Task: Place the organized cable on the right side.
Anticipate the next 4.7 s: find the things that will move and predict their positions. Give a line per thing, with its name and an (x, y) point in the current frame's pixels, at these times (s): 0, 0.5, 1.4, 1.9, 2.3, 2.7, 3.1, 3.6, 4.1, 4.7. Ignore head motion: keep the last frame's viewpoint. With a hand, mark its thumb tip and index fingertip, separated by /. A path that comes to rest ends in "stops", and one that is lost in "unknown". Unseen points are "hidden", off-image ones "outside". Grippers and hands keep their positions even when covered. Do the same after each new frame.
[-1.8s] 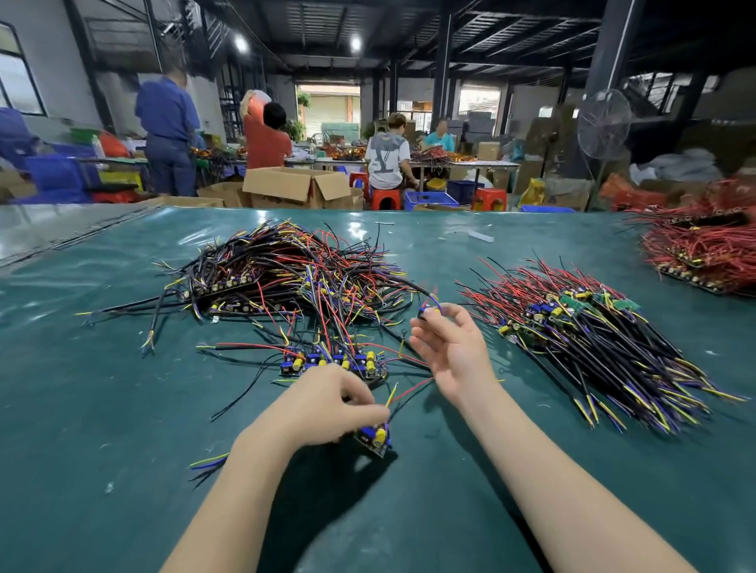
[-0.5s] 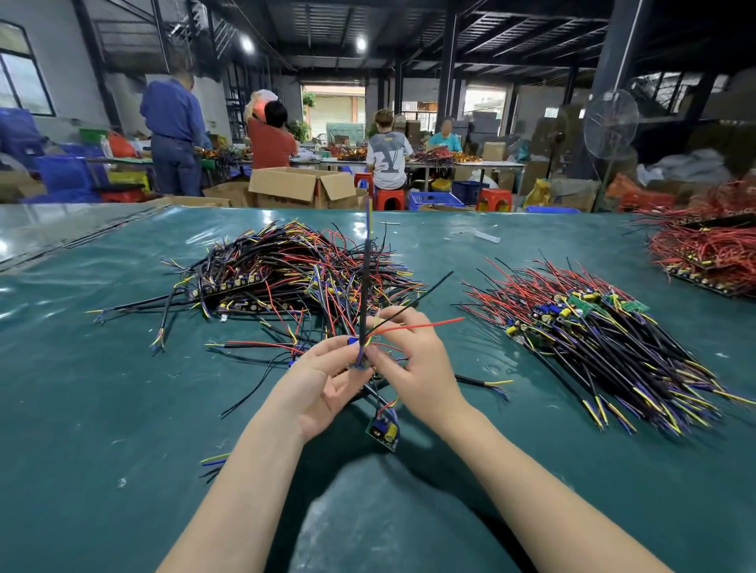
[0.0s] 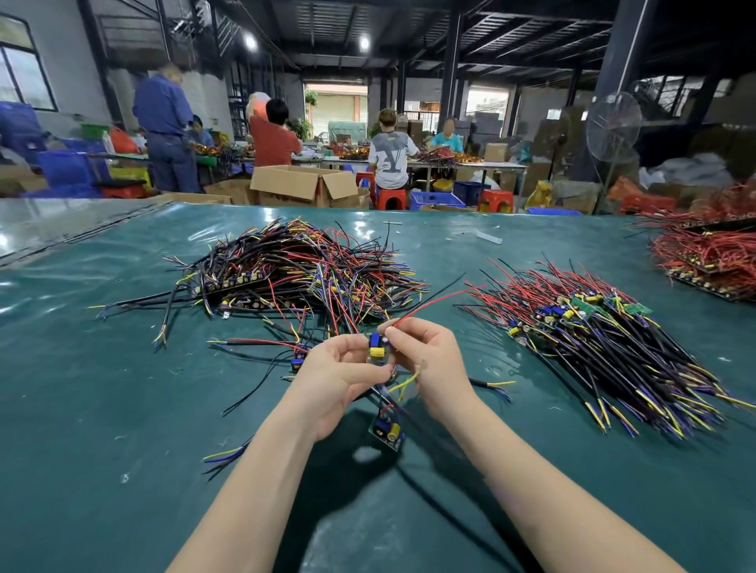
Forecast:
black cable with small circuit board and red lead: (377, 348) (369, 351) (386, 360) (372, 371) (376, 364) (374, 367) (374, 360) (372, 371) (369, 381) (363, 379)
left hand: (386, 381)/(379, 346) (365, 357)/(375, 343) (399, 374)/(390, 359) (384, 368)/(386, 359) (383, 358)/(396, 361) (383, 371)/(392, 376) (376, 344)/(394, 354) (378, 346)/(394, 361) (384, 360)/(401, 369) (380, 360)/(389, 371)
right hand: (385, 332)/(380, 336) (379, 335)/(368, 343) (415, 320)/(417, 321) (470, 299)/(453, 312) (378, 346)/(382, 359) (373, 355)/(377, 365) (385, 329)/(384, 337) (388, 328)/(392, 335) (387, 345)/(400, 353) (398, 326)/(400, 334)

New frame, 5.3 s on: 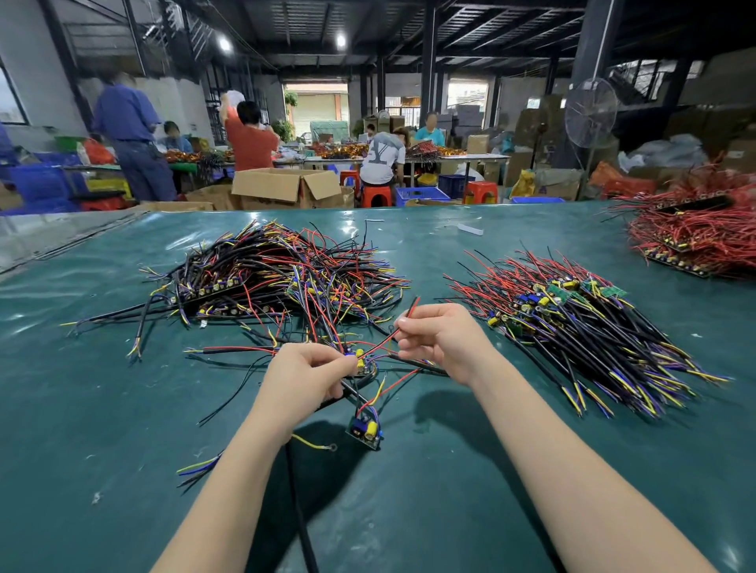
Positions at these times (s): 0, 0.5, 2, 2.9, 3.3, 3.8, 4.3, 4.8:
black cable with small circuit board and red lead: (334, 378) (348, 377) (347, 365) (352, 403) (313, 353) (302, 335) (311, 329) (322, 304)
left hand: (355, 358)/(357, 376) (371, 358)/(376, 379) (361, 363)/(345, 351) (369, 393)/(366, 384) (315, 320)/(304, 314) (317, 324)/(307, 316) (338, 338)/(338, 335) (338, 330)/(335, 330)
right hand: (393, 323)/(395, 326) (410, 300)/(416, 302) (370, 326)/(372, 337) (449, 307)/(454, 309) (329, 364)/(344, 374) (343, 337)/(355, 354) (345, 332)/(352, 345) (345, 334)/(353, 345)

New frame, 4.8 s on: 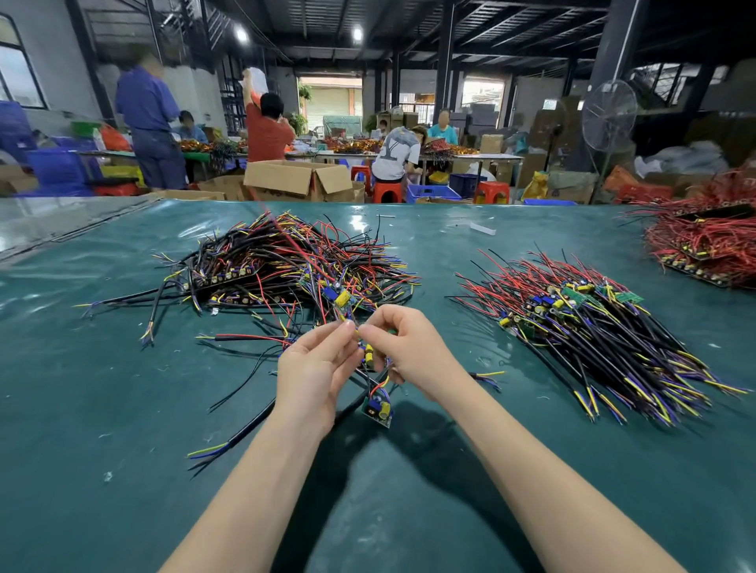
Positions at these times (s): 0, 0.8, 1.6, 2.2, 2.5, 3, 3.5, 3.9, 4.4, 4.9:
black cable with small circuit board and red lead: (337, 297) (377, 300) (383, 317) (381, 307) (394, 304) (396, 289) (412, 277) (426, 277) (470, 294) (463, 304)
left hand: (351, 324)/(349, 323) (363, 319)/(375, 332) (362, 323)/(368, 337) (365, 314)/(372, 326) (368, 315)/(380, 326) (379, 330)/(394, 344) (390, 326)/(402, 340) (396, 350)/(406, 369) (400, 400)/(419, 417) (423, 394)/(426, 414)
right hand: (358, 328)/(366, 339) (358, 310)/(368, 322) (365, 316)/(368, 312) (363, 306)/(371, 312) (365, 301)/(361, 316) (377, 301)/(375, 319) (391, 287)/(387, 305) (410, 285)/(408, 305) (453, 296)/(453, 315) (451, 303)/(446, 320)

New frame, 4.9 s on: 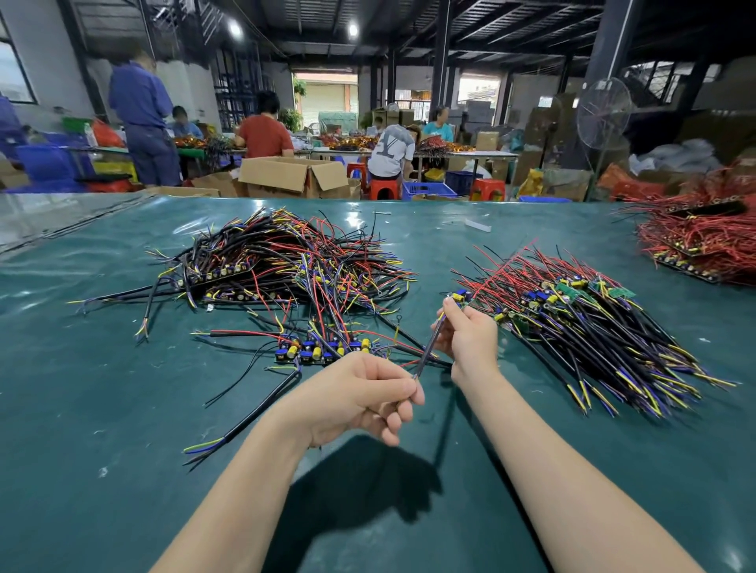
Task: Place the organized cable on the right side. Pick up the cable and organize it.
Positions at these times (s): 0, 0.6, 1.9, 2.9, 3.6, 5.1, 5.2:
black cable with small circuit board and red lead: (458, 299) (462, 290) (418, 283) (450, 288) (349, 347) (326, 349) (325, 348)
left hand: (419, 387)/(421, 407) (384, 405)/(378, 423) (390, 338)/(372, 377) (418, 386)/(398, 426) (341, 322)/(350, 330) (229, 308)/(230, 314) (214, 309)/(215, 317)
right hand: (447, 298)/(442, 315) (446, 293)/(441, 310) (400, 287)/(400, 306) (434, 288)/(432, 305) (352, 354)/(376, 369) (341, 355)/(354, 370) (345, 353)/(353, 364)

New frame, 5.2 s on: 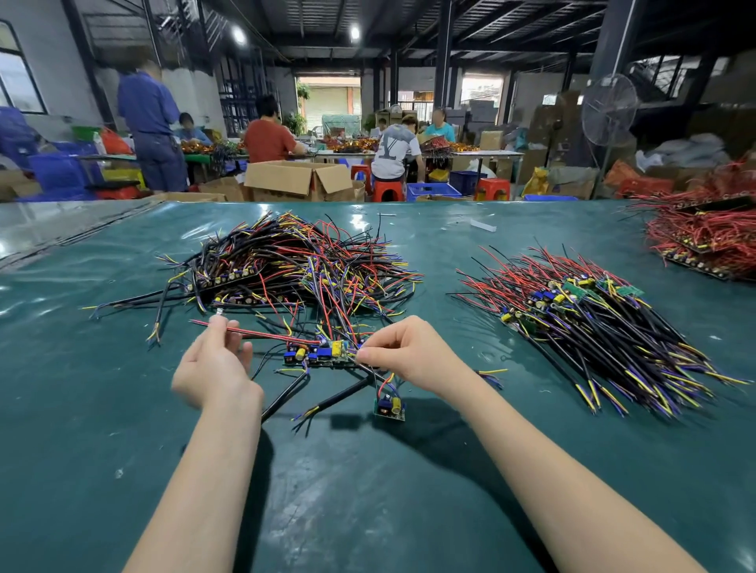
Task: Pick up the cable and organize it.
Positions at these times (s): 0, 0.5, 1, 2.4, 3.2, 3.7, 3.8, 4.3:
black cable with small circuit board and red lead: (332, 350) (411, 292) (574, 284) hidden hidden hidden hidden hidden
black cable with small circuit board and red lead: (389, 405) (389, 405) (389, 405) (340, 320) (314, 307) (328, 299) (323, 297) (235, 308)
left hand: (223, 312)/(223, 320) (186, 336)/(205, 329) (286, 307)/(310, 317) (347, 339)/(330, 292) (316, 316)/(318, 306) (327, 306)/(328, 292) (328, 307)/(326, 291) (245, 312)/(249, 301)
right hand: (352, 355)/(360, 365) (430, 299)/(427, 309) (590, 274)/(602, 275) (427, 299)/(421, 299) (401, 340)/(399, 318) (371, 345)/(367, 329) (376, 340)/(371, 333) (383, 345)/(389, 364)

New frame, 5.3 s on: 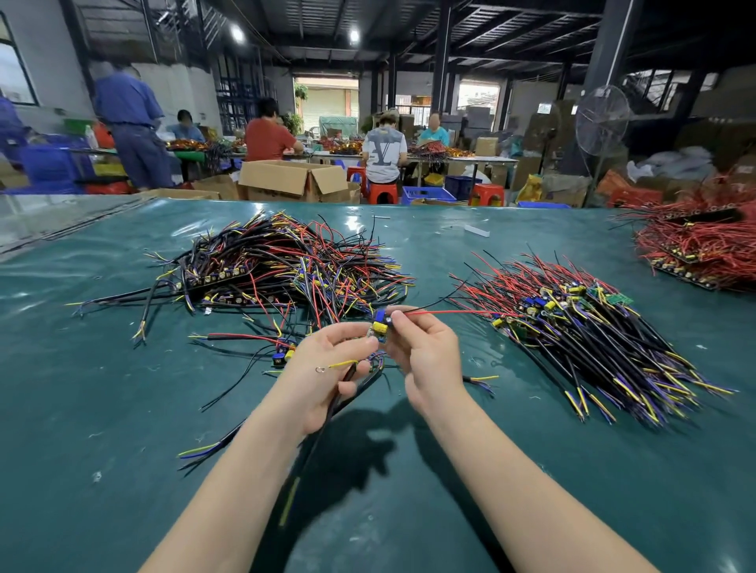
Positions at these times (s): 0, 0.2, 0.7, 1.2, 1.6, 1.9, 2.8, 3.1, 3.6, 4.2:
black cable with small circuit board and red lead: (382, 323) (362, 353) (360, 353) (358, 355) (351, 354) (346, 356) (357, 357) (358, 360) (360, 370) (362, 379)
left hand: (376, 341)/(379, 330) (355, 371)/(360, 353) (363, 354)/(365, 353) (359, 366)/(360, 363) (362, 347)/(359, 367) (356, 354)/(357, 368) (362, 358)/(375, 371) (357, 365)/(378, 373) (363, 369)/(383, 376) (377, 373)/(388, 385)
right hand: (386, 311)/(384, 309) (370, 341)/(369, 337) (364, 346)/(366, 348) (376, 330)/(383, 332) (355, 347)/(357, 349) (361, 339)/(361, 343) (374, 337)/(380, 331) (377, 341)/(381, 333) (395, 328)/(401, 332) (426, 317)/(430, 309)

